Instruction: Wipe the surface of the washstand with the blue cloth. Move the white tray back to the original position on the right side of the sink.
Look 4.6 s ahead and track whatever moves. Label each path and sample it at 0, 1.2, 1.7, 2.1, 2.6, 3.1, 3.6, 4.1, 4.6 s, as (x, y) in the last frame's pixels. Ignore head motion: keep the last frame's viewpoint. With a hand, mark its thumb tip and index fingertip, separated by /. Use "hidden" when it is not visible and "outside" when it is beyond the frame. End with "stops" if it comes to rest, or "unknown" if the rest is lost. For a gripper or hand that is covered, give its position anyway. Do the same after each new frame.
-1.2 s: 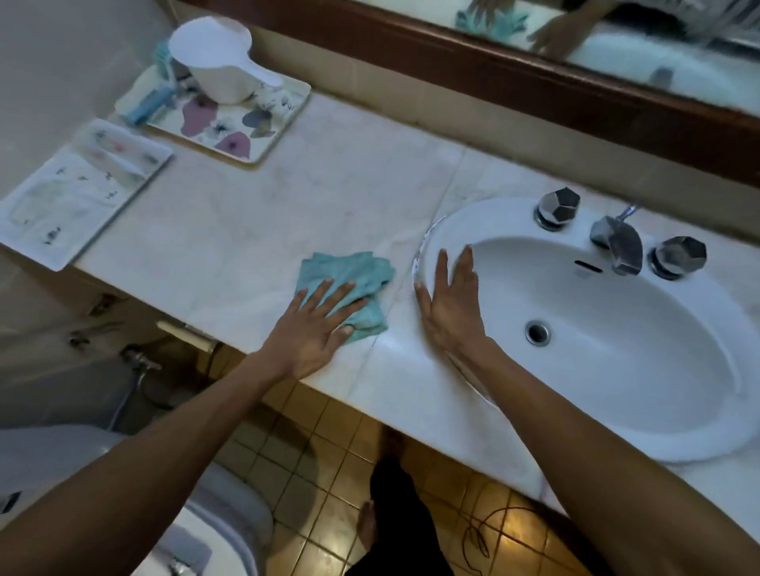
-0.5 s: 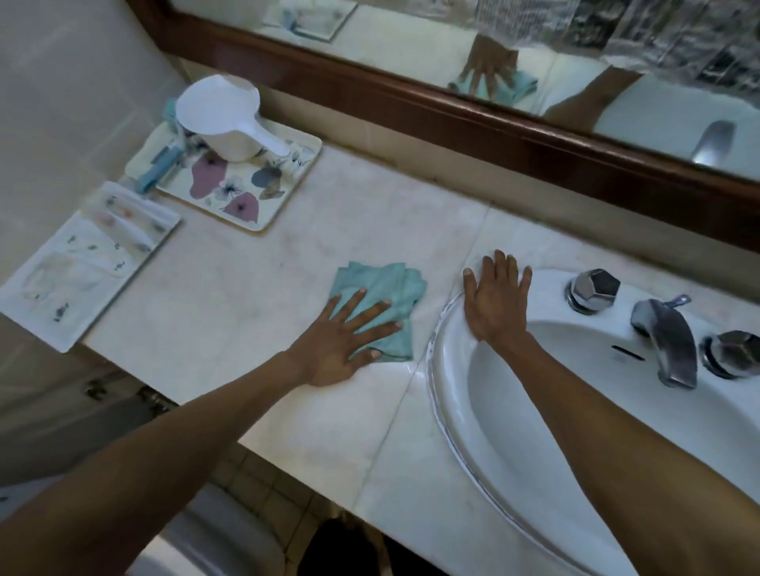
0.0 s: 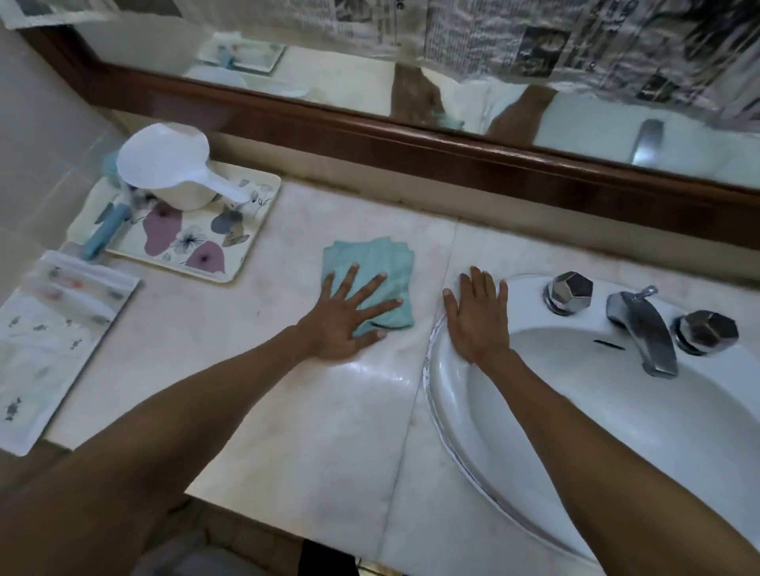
white tray with toiletries: (50, 344) (50, 344) (44, 353) (75, 375) (158, 379) (467, 381) (739, 390) outside outside
left hand: (380, 332)/(392, 298) outside outside outside (3, 447)/(8, 422) (351, 424)/(360, 387) (717, 364)/(719, 336) outside outside
right hand: (451, 291)/(466, 278) (91, 284)/(113, 272) (67, 291)/(106, 270) (96, 331)/(134, 305) (203, 371)/(240, 341) (615, 462)/(656, 453) outside outside outside

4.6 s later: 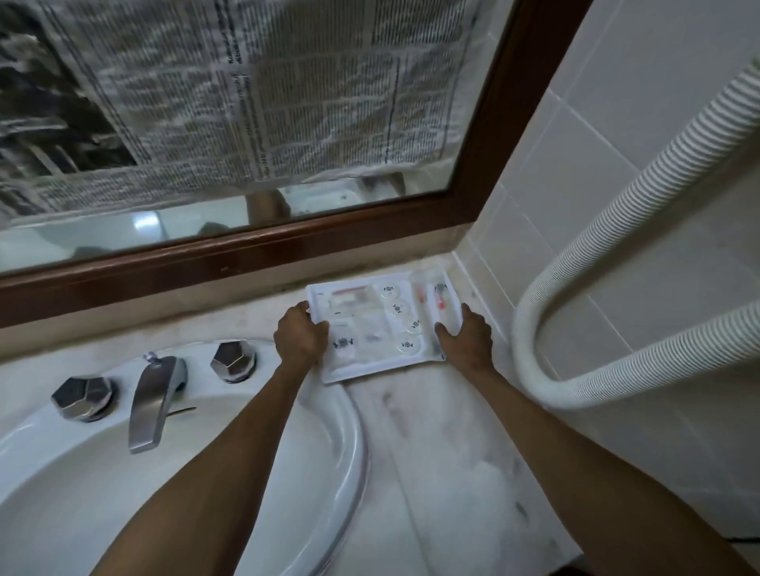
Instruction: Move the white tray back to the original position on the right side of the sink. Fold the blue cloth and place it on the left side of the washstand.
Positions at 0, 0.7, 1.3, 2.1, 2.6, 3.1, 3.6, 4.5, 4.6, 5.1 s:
white tray with toiletries: (385, 323) (405, 310) (409, 302) (424, 280) (424, 280) hidden hidden hidden hidden hidden
left hand: (323, 326)/(318, 318) (350, 313)/(336, 301) (355, 299)/(339, 296) outside outside outside outside outside outside outside
right hand: (437, 328)/(464, 312) (420, 355)/(420, 326) (423, 343)/(420, 314) (66, 434)/(81, 423) outside outside outside outside outside outside

